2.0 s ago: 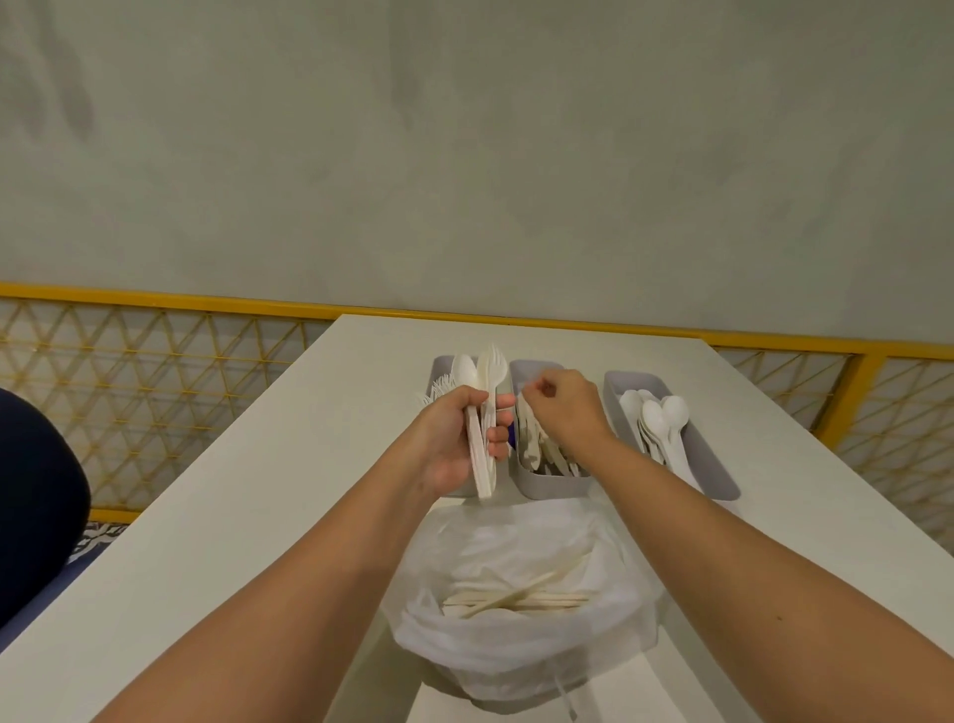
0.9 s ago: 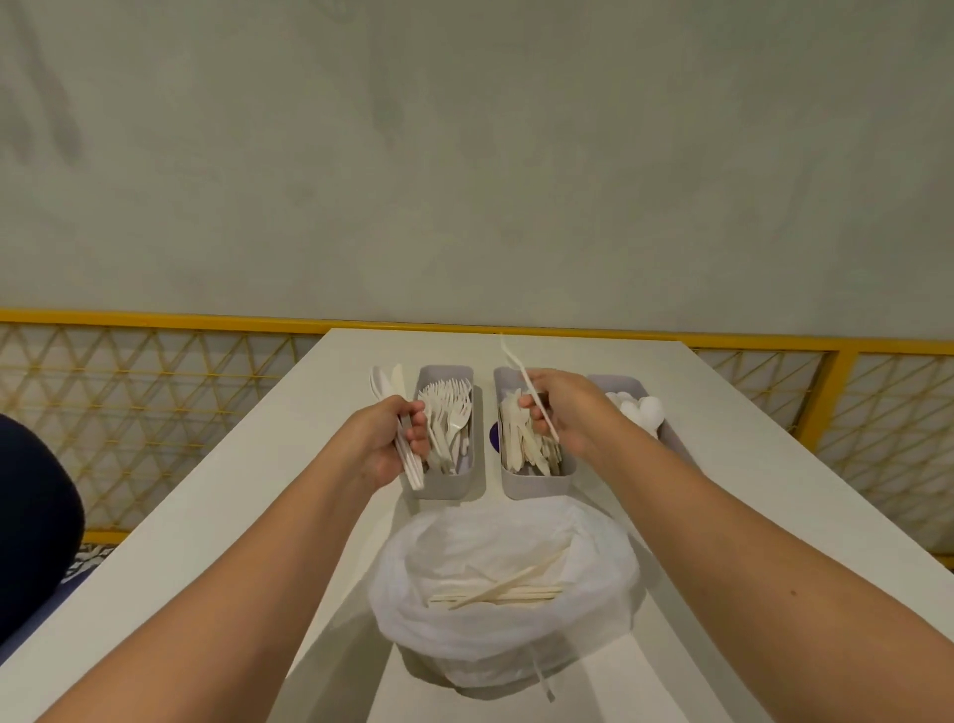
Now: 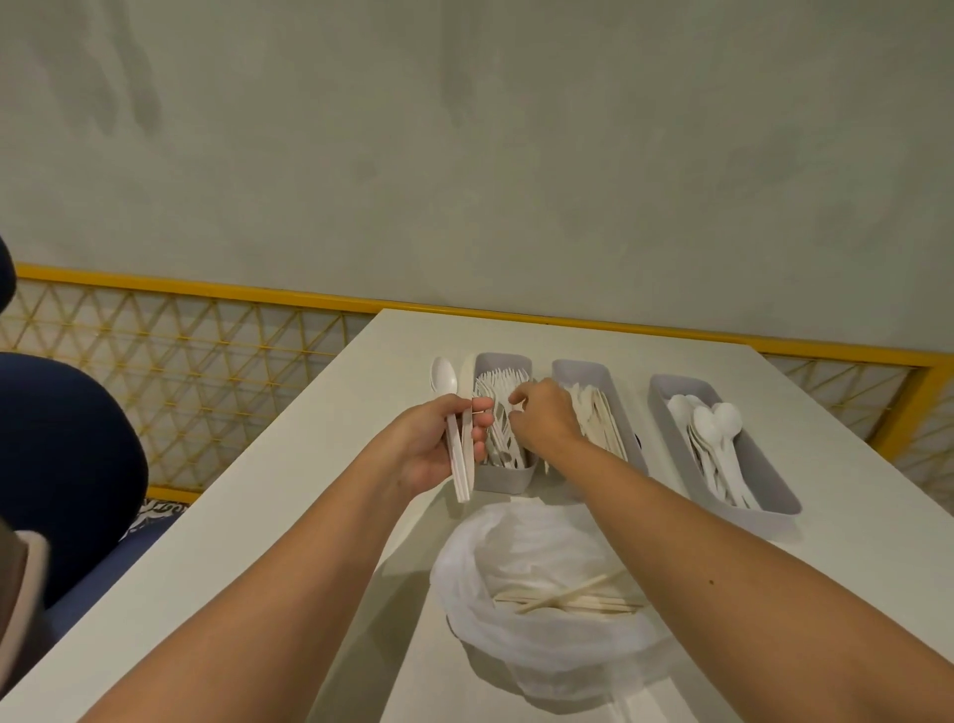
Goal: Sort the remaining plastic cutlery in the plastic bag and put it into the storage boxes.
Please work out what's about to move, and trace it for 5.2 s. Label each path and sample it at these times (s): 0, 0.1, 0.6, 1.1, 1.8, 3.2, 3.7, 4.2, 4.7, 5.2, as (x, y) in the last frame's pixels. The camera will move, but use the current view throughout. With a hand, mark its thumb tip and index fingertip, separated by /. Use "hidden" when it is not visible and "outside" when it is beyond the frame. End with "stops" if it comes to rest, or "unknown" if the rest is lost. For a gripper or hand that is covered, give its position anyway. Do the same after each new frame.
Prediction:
cream plastic knife: (468, 440) (472, 440) (519, 417) (625, 408) hidden hidden hidden hidden hidden hidden
white plastic spoons: (453, 429) (457, 430) (505, 423) (536, 427) (580, 419) (715, 445) hidden hidden hidden hidden
bunch of cream plastic knives: (566, 598) (566, 598) (566, 598) (566, 598) (566, 598) (566, 598) (566, 598) (559, 591) (552, 583) (551, 560)
left hand: (472, 409)/(495, 409) (475, 408)/(499, 407) (522, 401)/(547, 400) (540, 382)/(560, 410) (573, 388)/(607, 398) (716, 488)/(715, 475) (685, 469)/(685, 454) (570, 589)/(563, 576) (557, 642)/(560, 532) (532, 630)/(530, 524)
right hand: (521, 412)/(513, 398) (519, 393)/(507, 388) (511, 409)/(511, 431) (629, 418)/(625, 407) (621, 395)/(618, 398) (734, 447)/(730, 448) (705, 449)/(705, 409) (583, 606)/(561, 583) (591, 636)/(611, 625) (584, 625)/(611, 630)

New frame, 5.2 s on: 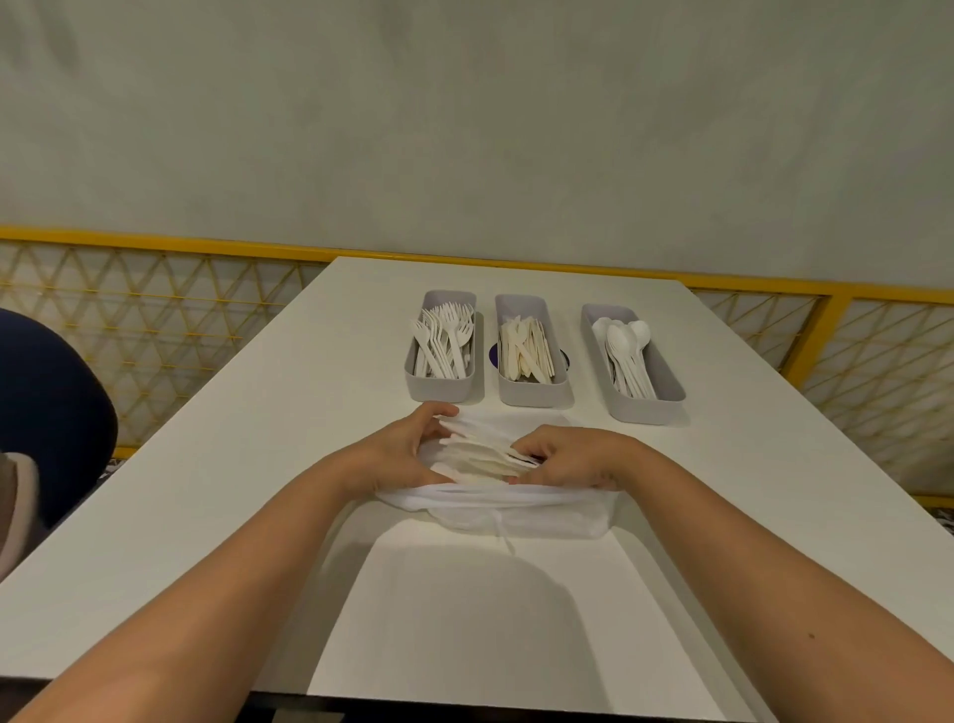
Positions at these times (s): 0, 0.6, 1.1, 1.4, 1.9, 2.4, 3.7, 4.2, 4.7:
white plastic bag: (499, 499) (505, 473) (515, 483) stops
bunch of cream plastic knives: (489, 455) (549, 363) (519, 360) (507, 391) (509, 368) (519, 356) (523, 349) (515, 358) (504, 354)
white plastic spoon: hidden (563, 343) (527, 331) (509, 355) (591, 324) (640, 356) hidden hidden hidden
left hand: (463, 492)/(464, 418) (461, 477)/(479, 437) (518, 320)/(529, 358) (500, 340)/(510, 367) (494, 319)/(508, 334) (515, 311)/(532, 321) (512, 306)/(543, 304) (523, 319)/(537, 318) (514, 322)/(520, 320)
right hand: (504, 485)/(523, 485) (533, 360)/(522, 364) (490, 335)/(476, 357) (477, 366)/(485, 386) (580, 319)/(567, 338) (652, 361)/(647, 364) (520, 332)/(509, 341) (503, 341)/(510, 352) (506, 338)/(497, 335)

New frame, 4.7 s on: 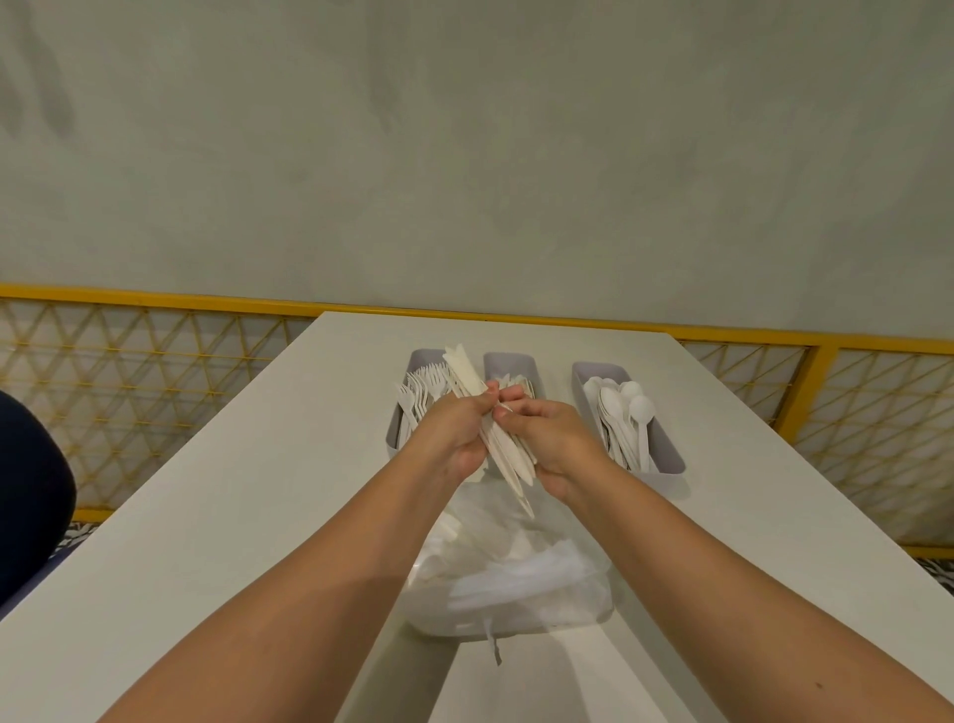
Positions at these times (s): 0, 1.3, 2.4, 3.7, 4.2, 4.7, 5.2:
white plastic bag: (507, 566) (507, 566) (507, 566) (507, 566) (461, 567) (459, 571) (475, 550)
bunch of cream plastic knives: (492, 428) (488, 428) (508, 403) (510, 418) hidden hidden hidden
pair of white plastic spoons: hidden hidden hidden hidden hidden (441, 560) (522, 462)
left hand: (501, 393)/(508, 392) (488, 364)/(521, 388) (484, 417)/(492, 414) (463, 561)/(458, 557) (446, 627)/(455, 506) (430, 610)/(439, 506) (435, 566)/(456, 526)
right hand: (493, 412)/(483, 410) (492, 334)/(504, 365) (527, 392)/(527, 393) (482, 567)/(463, 572) (466, 604)/(465, 571) (460, 587)/(463, 569) (496, 476)/(493, 508)

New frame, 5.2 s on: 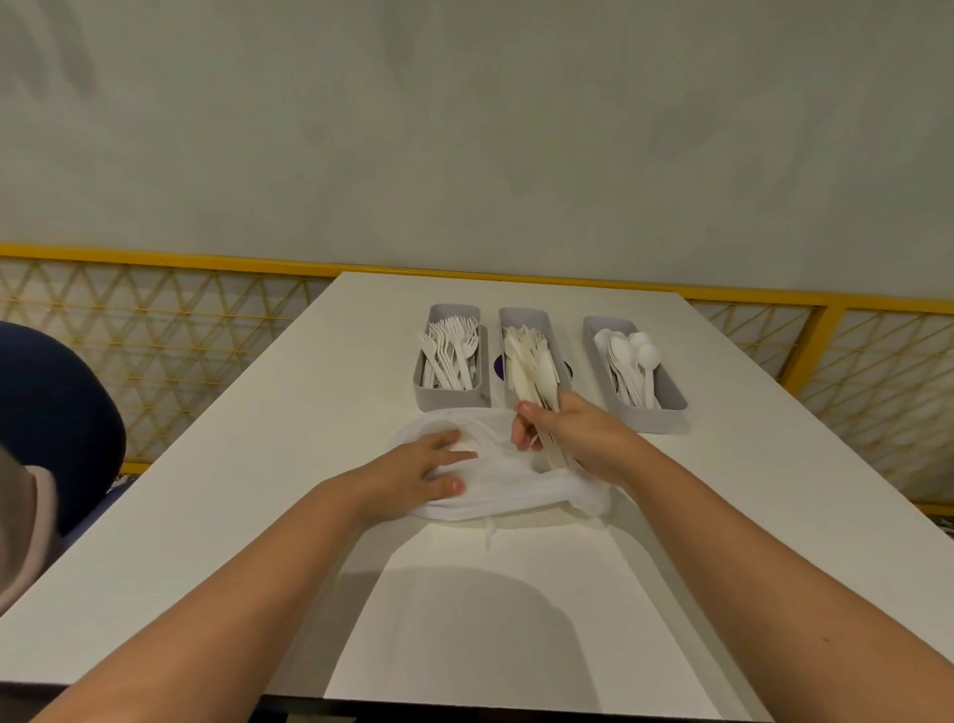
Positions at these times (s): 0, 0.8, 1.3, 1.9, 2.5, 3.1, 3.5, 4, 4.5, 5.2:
white plastic bag: (495, 474) (516, 490) stops
pair of white plastic spoons: (540, 391) (540, 397) (539, 390) (531, 366) (574, 345) (659, 297) (646, 348) (619, 361) (630, 349) hidden
few cream plastic knives: (534, 395) (516, 384) (528, 426) (528, 426) (520, 429) (525, 404) (535, 385) (530, 390) (483, 334) (546, 344)
left hand: (461, 483)/(479, 453) (519, 332)/(534, 369) (515, 341)/(534, 365) (540, 330)/(552, 340) (568, 342)/(585, 361) (563, 346)/(579, 359) (554, 326)/(571, 332) (536, 328)/(546, 333) (466, 287)/(478, 292) (513, 360)/(507, 347)
right hand: (516, 403)/(514, 430) (494, 362)/(487, 390) (505, 367)/(497, 406) (584, 305)/(566, 320) (555, 314)/(552, 322) (664, 267)/(652, 274) (644, 318)/(650, 306) (618, 326)/(627, 308) (483, 341)/(472, 333) (550, 338)/(550, 329)

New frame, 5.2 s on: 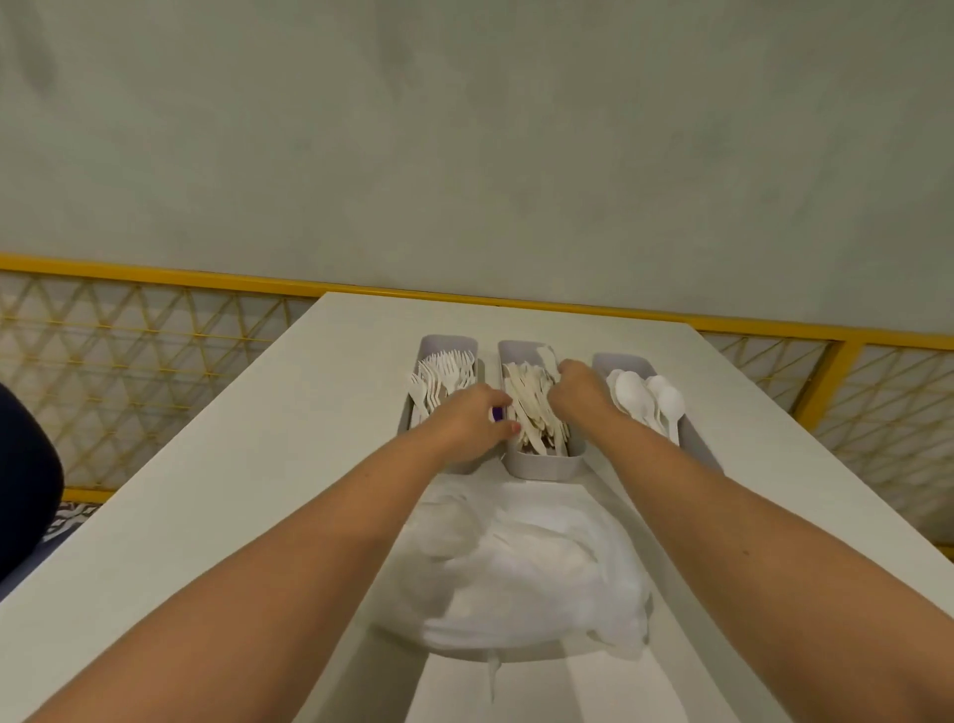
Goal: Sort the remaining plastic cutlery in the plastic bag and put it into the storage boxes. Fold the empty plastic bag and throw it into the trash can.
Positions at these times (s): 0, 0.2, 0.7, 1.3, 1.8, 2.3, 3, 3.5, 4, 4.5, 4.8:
white plastic bag: (514, 566) (514, 566) (514, 566) (492, 552) (474, 527) (453, 520) (429, 474) (436, 506) (466, 533) (448, 566) (456, 542)
few cream plastic knives: (555, 391) (539, 410) hidden hidden hidden hidden hidden hidden hidden hidden hidden
left hand: (517, 414)/(509, 395) (520, 433)/(503, 422) (512, 430)/(511, 419) (425, 577)/(399, 545) (312, 512)/(333, 523) (425, 369)/(400, 400) (343, 412)/(355, 438) (357, 581)/(387, 504) (275, 619)/(329, 540) (385, 569)/(396, 593) (359, 596)/(380, 594)
right hand: (560, 385)/(558, 372) (557, 409)/(558, 394) (538, 414)/(541, 418) (566, 506)/(555, 498) (575, 524)/(592, 523) (594, 467)/(569, 473) (626, 461)/(622, 409) (468, 576)/(479, 584) (667, 544)/(632, 514) (537, 658)/(489, 617) (537, 531)/(517, 545)

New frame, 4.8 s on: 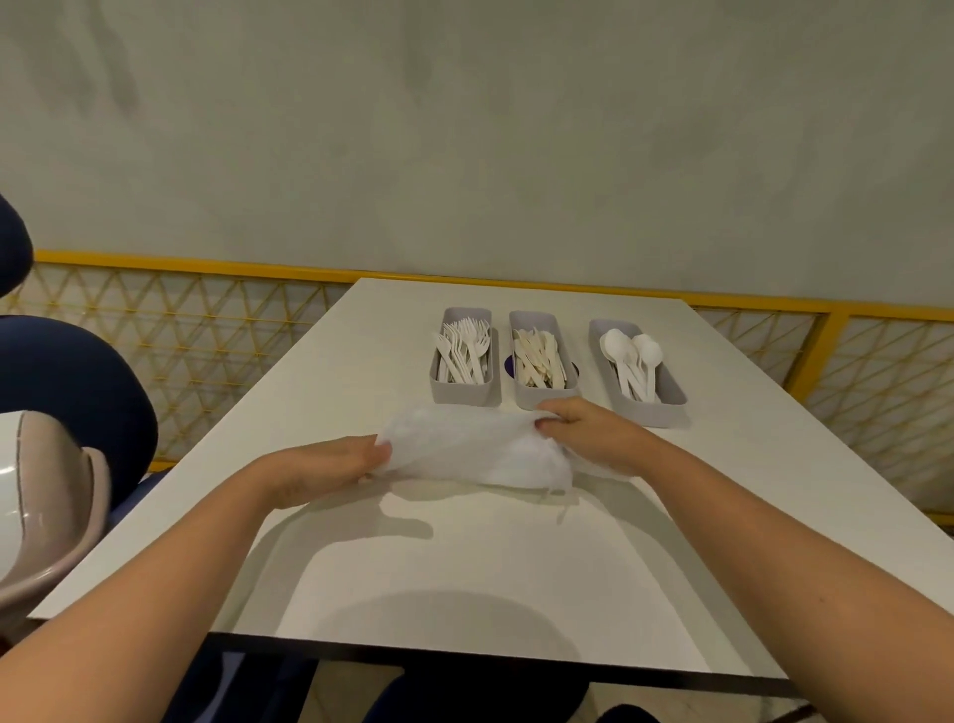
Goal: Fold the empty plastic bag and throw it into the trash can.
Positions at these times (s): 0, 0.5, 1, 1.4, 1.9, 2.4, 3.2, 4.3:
white plastic bag: (477, 447) (479, 449) (463, 451) (455, 434) (347, 312) (167, 253) outside hidden
white trash can swing lid: (9, 495) (9, 495) (9, 495) (9, 495) (9, 495) (9, 495) (9, 495) outside
left hand: (415, 444)/(425, 463) (411, 433)/(383, 436) (413, 419)/(414, 434) (420, 369)/(425, 362) (334, 317)/(355, 298) (110, 143)/(157, 221) outside outside
right hand: (535, 427)/(522, 440) (564, 416)/(572, 420) (503, 455)/(499, 420) (442, 441)/(414, 399) (323, 272)/(317, 213) (129, 212)/(130, 194) outside (43, 412)/(1, 439)

